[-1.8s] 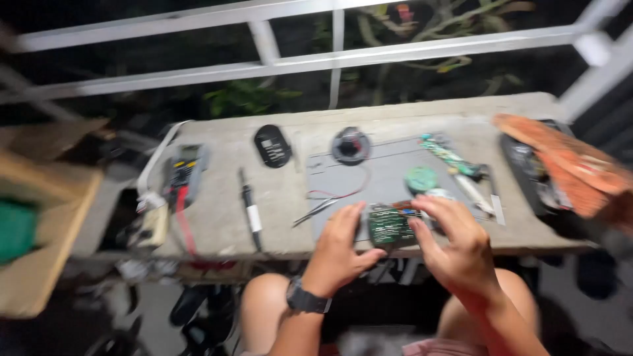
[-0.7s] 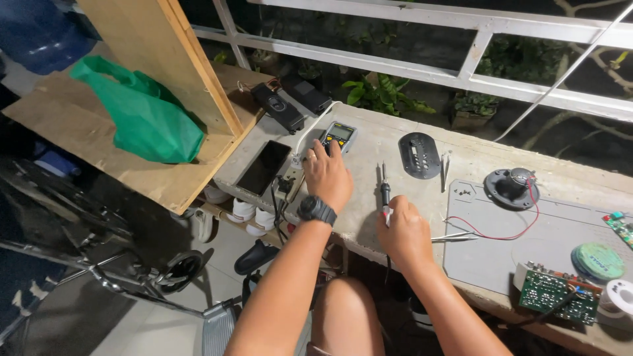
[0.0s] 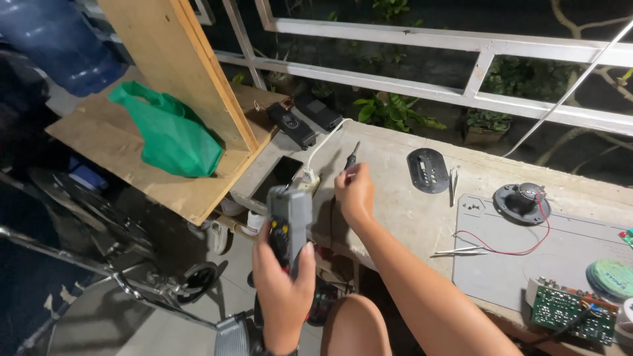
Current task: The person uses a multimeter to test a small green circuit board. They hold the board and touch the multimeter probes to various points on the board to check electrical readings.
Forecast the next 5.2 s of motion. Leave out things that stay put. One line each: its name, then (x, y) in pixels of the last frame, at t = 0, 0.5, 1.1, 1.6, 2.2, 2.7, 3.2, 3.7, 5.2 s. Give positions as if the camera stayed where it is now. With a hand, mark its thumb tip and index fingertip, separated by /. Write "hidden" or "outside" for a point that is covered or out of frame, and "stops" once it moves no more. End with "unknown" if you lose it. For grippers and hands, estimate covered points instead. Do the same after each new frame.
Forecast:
gray digital multimeter: (290, 227) (315, 248) (361, 242) (406, 219) (410, 220) (409, 217) (410, 219) (409, 219) (414, 221)
soldering iron with white band: (350, 168) (356, 149) (352, 162) stops
left hand: (306, 246)/(267, 221) (329, 270)/(296, 241) (372, 263)/(343, 232) (418, 244)/(384, 210) (424, 255)/(390, 219) (421, 256)/(391, 223) (428, 255)/(393, 221) (426, 251)/(390, 222) (392, 277)/(408, 274)
right hand: (345, 175)/(347, 176) (350, 163)/(349, 163) (399, 206)/(400, 214) (434, 253)/(438, 242) (430, 228)/(427, 223) (409, 223)/(419, 230) (419, 217)/(413, 213) (410, 226)/(405, 224) (440, 316)/(435, 338)

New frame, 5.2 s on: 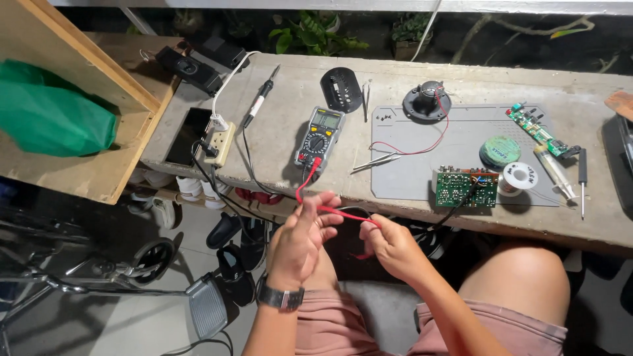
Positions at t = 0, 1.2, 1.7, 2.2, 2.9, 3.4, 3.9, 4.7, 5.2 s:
gray digital multimeter: (318, 140) (318, 140) (318, 140) (318, 140) (323, 127) (318, 133) (323, 127) (325, 134) (325, 134)
red multimeter probe: (364, 247) (364, 243) (379, 253) (453, 228) hidden hidden hidden (460, 237) (478, 248)
black multimeter probe: hidden (372, 248) (385, 258) (441, 247) (386, 250) hidden hidden (440, 225) (474, 252)
left hand: (310, 199)/(331, 193) (351, 290)/(351, 219) (361, 283)/(370, 272) unknown
right hand: (365, 222)/(364, 242) (373, 230)/(359, 232) (390, 211)/(369, 225) (504, 212)/(484, 197) (415, 238)/(392, 251) (403, 229)/(395, 240) (406, 237)/(397, 242) (467, 227)/(451, 232) (490, 278)/(495, 203)

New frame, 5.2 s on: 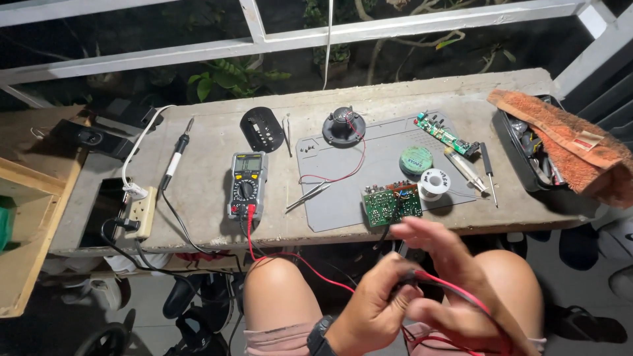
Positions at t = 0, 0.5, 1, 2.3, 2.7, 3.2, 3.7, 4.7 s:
small rectangular green circuit board: (392, 205) (392, 205) (392, 205) (379, 204) stops
red multimeter probe: (408, 275) (352, 248) (323, 205) (339, 213) stops
black multimeter probe: (405, 280) (397, 260) (428, 211) (408, 228) stops
left hand: (417, 291)/(425, 277) (369, 251)/(377, 235) (342, 203)/(337, 195) (358, 203)/(360, 200) stops
right hand: (420, 308)/(413, 225) (393, 261)/(379, 242) (404, 204)/(414, 198) (388, 210)/(388, 206) stops

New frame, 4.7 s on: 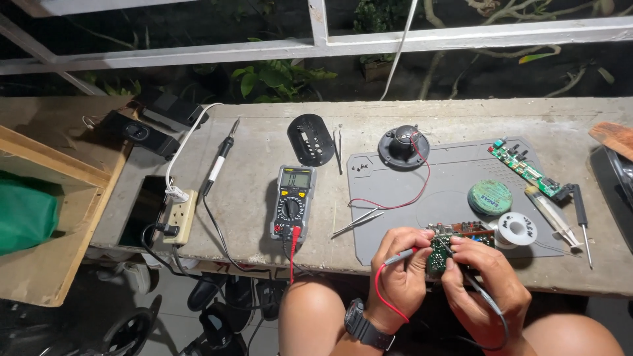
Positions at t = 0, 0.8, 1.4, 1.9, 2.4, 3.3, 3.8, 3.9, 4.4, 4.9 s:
red multimeter probe: (401, 256) (398, 251) (395, 251) (394, 250) (394, 249) (390, 246) (277, 201) (286, 200) (283, 195) (379, 232)
black multimeter probe: (479, 288) (476, 273) (493, 259) (493, 260) (491, 260) (492, 258) (487, 258) (488, 259) (484, 257) (483, 255)
left hand: (426, 245)/(427, 243) (422, 237)/(423, 236) (421, 235)/(423, 238) (421, 237)/(422, 237) (420, 235)/(422, 235) (412, 231)/(414, 233) (286, 203)/(273, 229) (292, 206)/(276, 230) (288, 202)/(277, 226) (398, 226)/(402, 226)
right hand: (454, 259)/(453, 257) (455, 251)/(453, 245) (466, 252)/(468, 251) (463, 247)/(466, 252) (459, 247)/(462, 251) (465, 246)/(467, 250) (465, 243)/(468, 248) (464, 242)/(468, 247) (459, 238)/(462, 245) (459, 241)/(462, 245)

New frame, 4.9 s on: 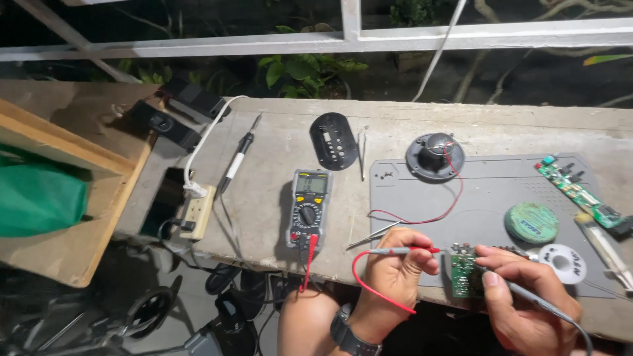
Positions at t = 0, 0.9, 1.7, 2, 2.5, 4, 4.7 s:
gray digital multimeter: (310, 209) (310, 209) (310, 209) (310, 209) (310, 209) (294, 234) (311, 252)
small rectangular green circuit board: (467, 272) (470, 271) (467, 270) (467, 270) (467, 273) (488, 288) (488, 288)
red multimeter probe: (402, 251) (418, 261) (418, 264) (421, 264) (421, 267) (269, 236) (290, 248)
black multimeter probe: (520, 291) (523, 295) (520, 295) (525, 296) (528, 297) (359, 282) (360, 324)
left hand: (424, 248)/(428, 247) (443, 260)/(444, 255) (444, 261)/(445, 257) (445, 262)/(446, 257) (447, 263)/(449, 256) (285, 240)/(312, 228) (306, 249)/(322, 247)
right hand: (493, 271)/(495, 275) (492, 272)/(494, 277) (489, 274)/(492, 278) (491, 276)/(495, 277) (494, 271)/(496, 277) (321, 261)/(315, 234) (337, 292)/(328, 272)

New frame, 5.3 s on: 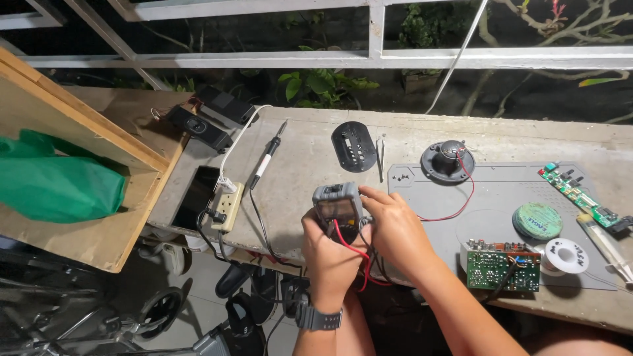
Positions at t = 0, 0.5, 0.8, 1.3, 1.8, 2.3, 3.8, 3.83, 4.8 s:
small rectangular green circuit board: (501, 268) (501, 268) (490, 265) (496, 264) (497, 261) (491, 263) (488, 264) stops
red multimeter probe: (317, 241) (314, 247) (405, 253) (448, 247) (443, 246) (441, 255) stops
black multimeter probe: (429, 296) (466, 294) (554, 294) (563, 303) (558, 300) (551, 287) (541, 282) (540, 281) (538, 287)
left hand: (369, 226)/(326, 214) (346, 236)/(327, 223) (423, 260)/(430, 258) (462, 248)/(472, 242) (466, 249)/(464, 242) (463, 253)/(464, 249) stops
right hand: (380, 228)/(360, 203) (438, 263)/(409, 240) (594, 292)/(509, 276) (520, 277)/(524, 271) (516, 278)/(517, 264) (515, 265)/(516, 260) (505, 260)/(503, 257) (505, 260)/(504, 257) (499, 261)/(500, 260)

